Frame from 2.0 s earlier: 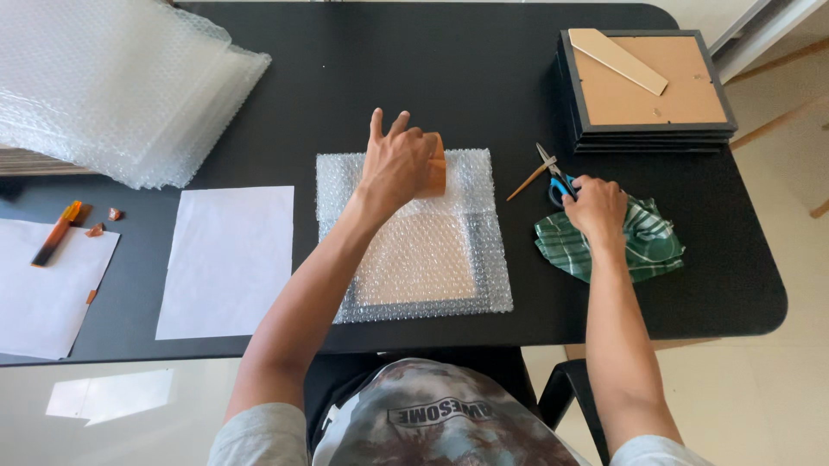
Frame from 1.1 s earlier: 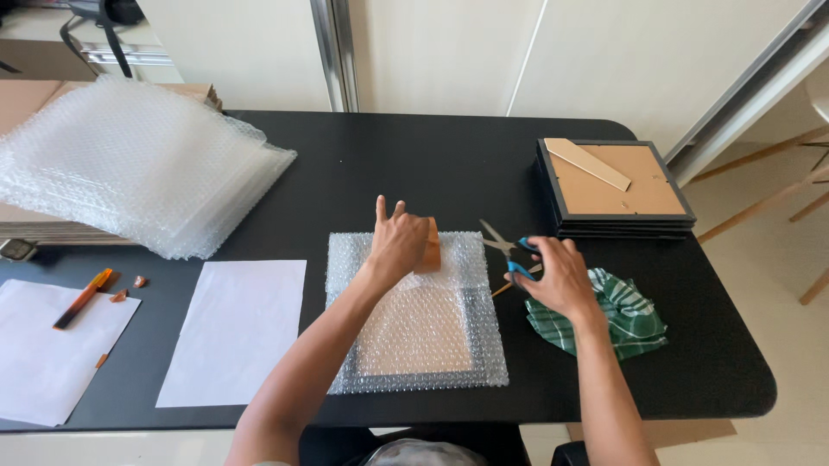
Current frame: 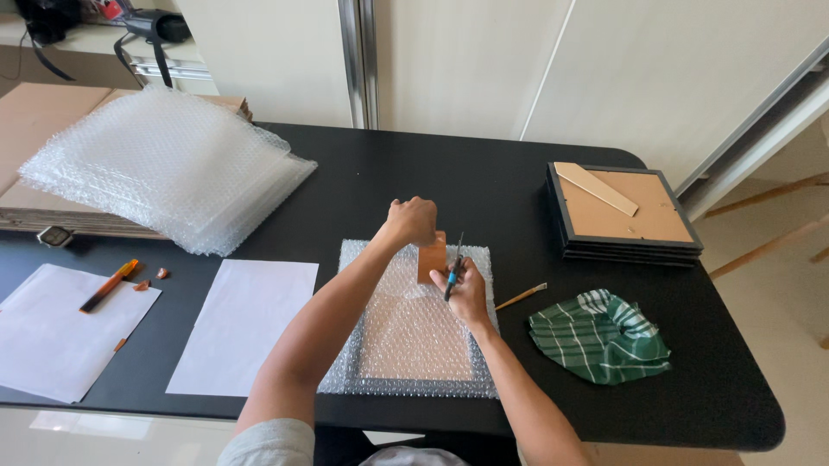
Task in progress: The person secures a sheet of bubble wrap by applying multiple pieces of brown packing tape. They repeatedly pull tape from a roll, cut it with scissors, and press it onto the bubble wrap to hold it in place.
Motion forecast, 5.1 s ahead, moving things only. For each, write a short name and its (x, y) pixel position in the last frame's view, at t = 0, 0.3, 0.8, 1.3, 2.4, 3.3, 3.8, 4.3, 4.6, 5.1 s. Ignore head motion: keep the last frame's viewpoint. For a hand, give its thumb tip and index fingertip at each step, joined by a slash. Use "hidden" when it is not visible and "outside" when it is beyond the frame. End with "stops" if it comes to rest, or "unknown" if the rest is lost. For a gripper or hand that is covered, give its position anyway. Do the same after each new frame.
blue-handled scissors: (455, 269) (459, 258) (487, 265) (474, 255) (471, 256) (465, 256) (457, 255) (458, 256) (464, 254) (529, 255)
left hand: (431, 235)/(430, 235) (430, 242)/(436, 239) (425, 255)/(440, 236) (426, 259)/(441, 237) (424, 259)/(438, 239) stops
right hand: (428, 274)/(451, 270) (436, 275)/(456, 266) (493, 288)/(498, 262) (478, 274)/(487, 253) (474, 275)/(486, 255) (470, 274)/(484, 259) (463, 269)/(473, 257) (472, 269)/(477, 259) (475, 271)/(479, 259) (530, 271)/(549, 278)

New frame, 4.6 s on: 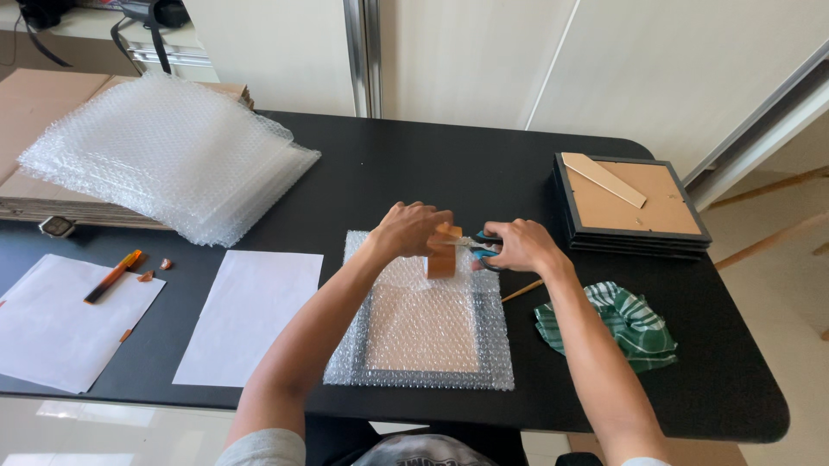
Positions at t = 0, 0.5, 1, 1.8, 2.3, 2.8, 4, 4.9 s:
brown packing tape roll: (440, 255) (442, 251) (441, 250) (435, 249) (431, 250) (433, 249) (437, 249) (505, 236)
blue-handled scissors: (474, 245) (538, 245) (542, 268) stops
small cut piece of brown tape: (444, 216) (457, 226) (457, 225) (431, 218) (406, 224) (420, 226) (421, 210) (449, 252)
left hand: (427, 252)/(451, 224) (428, 251)/(447, 225) (426, 251)/(445, 226) (427, 262)/(429, 218) (425, 262)/(402, 224) (426, 261)/(413, 227) (427, 257)/(416, 211) (450, 277)/(443, 254)
right hand: (485, 261)/(489, 249) (539, 261)/(558, 269) (481, 252)/(483, 242) (437, 252)/(440, 248) (432, 251)/(441, 249) (431, 247)/(439, 247) (436, 271)/(469, 224) (494, 266)/(507, 249)

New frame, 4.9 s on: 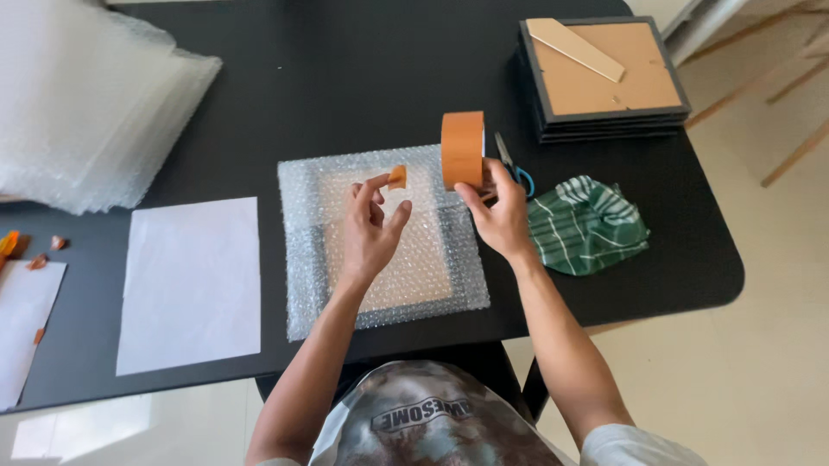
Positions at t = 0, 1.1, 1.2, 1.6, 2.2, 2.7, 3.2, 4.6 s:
brown packing tape roll: (462, 150) (583, 218) stops
small cut piece of brown tape: (398, 176) (395, 234) (391, 230) (416, 174) (392, 203) (380, 195) (369, 273) (346, 173)
left hand: (404, 206)/(392, 180) (402, 259)/(401, 229) (393, 252)/(394, 230) (377, 226)/(377, 204) (375, 211)/(367, 212) (373, 227)/(371, 218) (371, 207)/(366, 207) (357, 131)/(357, 130)
right hand: (453, 185)/(466, 162) (399, 229)/(404, 223) (395, 231)/(401, 229) (423, 205)/(430, 181) (391, 193)/(398, 194) (382, 217)/(385, 186) (370, 335)/(367, 284) (350, 228)/(348, 181)

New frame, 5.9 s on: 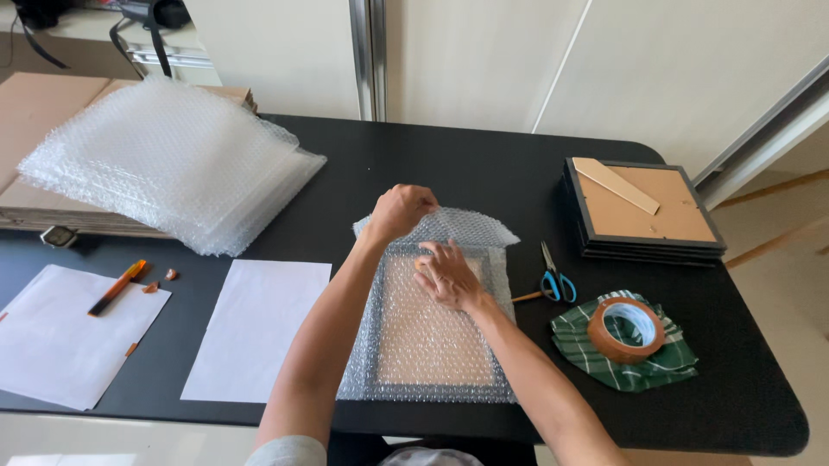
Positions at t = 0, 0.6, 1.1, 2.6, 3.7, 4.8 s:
small cut piece of brown tape: (425, 254) (434, 305) (442, 308) (436, 301) stops
left hand: (435, 209)/(437, 206) (431, 271)/(431, 269) (425, 314)/(426, 311) (415, 339)/(418, 328) (384, 369)/(373, 350) (440, 258)/(432, 247)
right hand: (415, 275)/(421, 263) (436, 322)/(440, 313) (438, 299)/(441, 301) (475, 317)/(483, 302) (468, 305)/(474, 294) (425, 405)/(424, 390)

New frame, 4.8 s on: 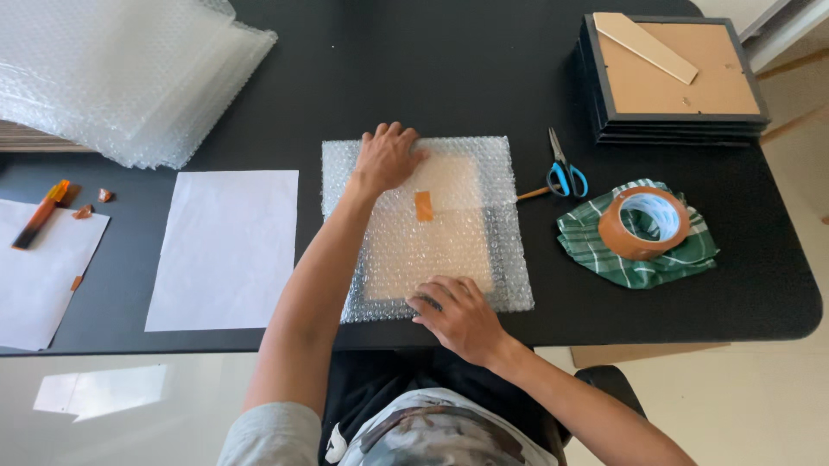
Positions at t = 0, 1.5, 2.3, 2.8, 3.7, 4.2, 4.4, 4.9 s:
brown packing tape roll: (644, 221) (653, 219) (519, 228) (491, 255) (465, 285) stops
bubble-wrapped picture frame: (425, 227) (418, 197) stops
small cut piece of brown tape: (424, 206) (404, 186) stops
left hand: (425, 154)/(415, 141) (438, 225)/(429, 194) (512, 247)/(499, 186) (477, 248)/(471, 240) (455, 251)/(448, 252) (461, 245)/(453, 244) (481, 254)/(462, 244) (479, 301)/(460, 244)
right hand: (415, 318)/(413, 303) (596, 210)/(598, 194) (522, 255)/(537, 249) (487, 281)/(505, 279) (462, 287)/(465, 277) (462, 279)/(466, 271) (464, 275)/(465, 270) (556, 182)/(572, 177)

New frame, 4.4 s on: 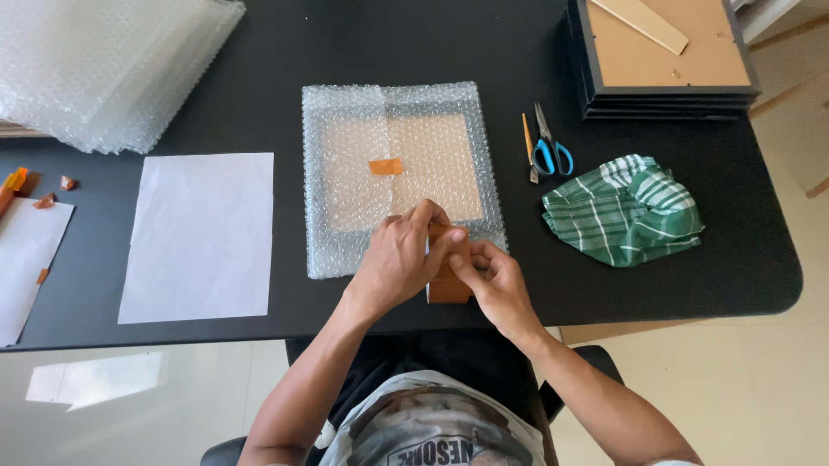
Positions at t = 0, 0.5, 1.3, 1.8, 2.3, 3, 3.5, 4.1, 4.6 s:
blue-handled scissors: (548, 145) (546, 144) (552, 223) (522, 225) (501, 225) stops
left hand: (463, 238)/(444, 227) (461, 286)/(441, 227) (457, 265)/(441, 216) (457, 269)/(439, 214) (461, 276)/(440, 218) (458, 276)/(445, 214) stops
right hand: (447, 259)/(448, 253) (543, 161)/(558, 155) (561, 259)/(545, 208) (545, 261)/(523, 209) (510, 250)/(491, 218) (508, 261)/(490, 222) (509, 264)/(493, 226) (507, 255)/(498, 224) (507, 253)/(498, 224)

